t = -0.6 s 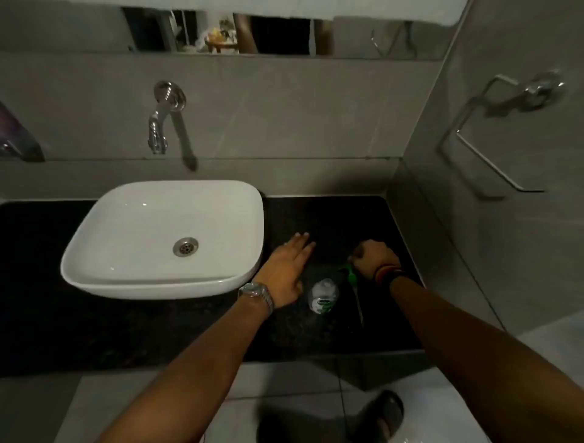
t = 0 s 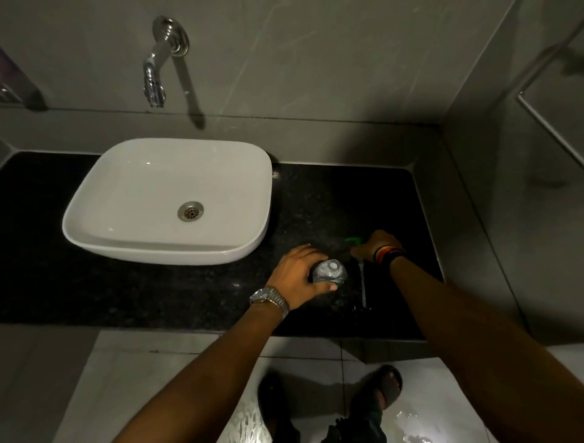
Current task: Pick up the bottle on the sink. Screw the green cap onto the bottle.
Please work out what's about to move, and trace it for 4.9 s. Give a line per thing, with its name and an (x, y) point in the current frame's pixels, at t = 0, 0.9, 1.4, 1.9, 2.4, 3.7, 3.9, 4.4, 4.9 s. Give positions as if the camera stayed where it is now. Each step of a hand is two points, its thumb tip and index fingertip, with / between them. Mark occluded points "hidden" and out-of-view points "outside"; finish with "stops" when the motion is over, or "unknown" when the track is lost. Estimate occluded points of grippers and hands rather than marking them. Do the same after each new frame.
green pump cap with tube: (356, 247) (337, 254) (333, 261) (337, 257) stops
right hand: (347, 253)/(364, 248) (332, 267)/(340, 262) (325, 270)/(337, 268) (321, 267)/(344, 268) (326, 274)/(337, 257) (319, 271)/(341, 266) (326, 273)/(334, 263) (325, 272)/(340, 255) (326, 272)/(333, 261)

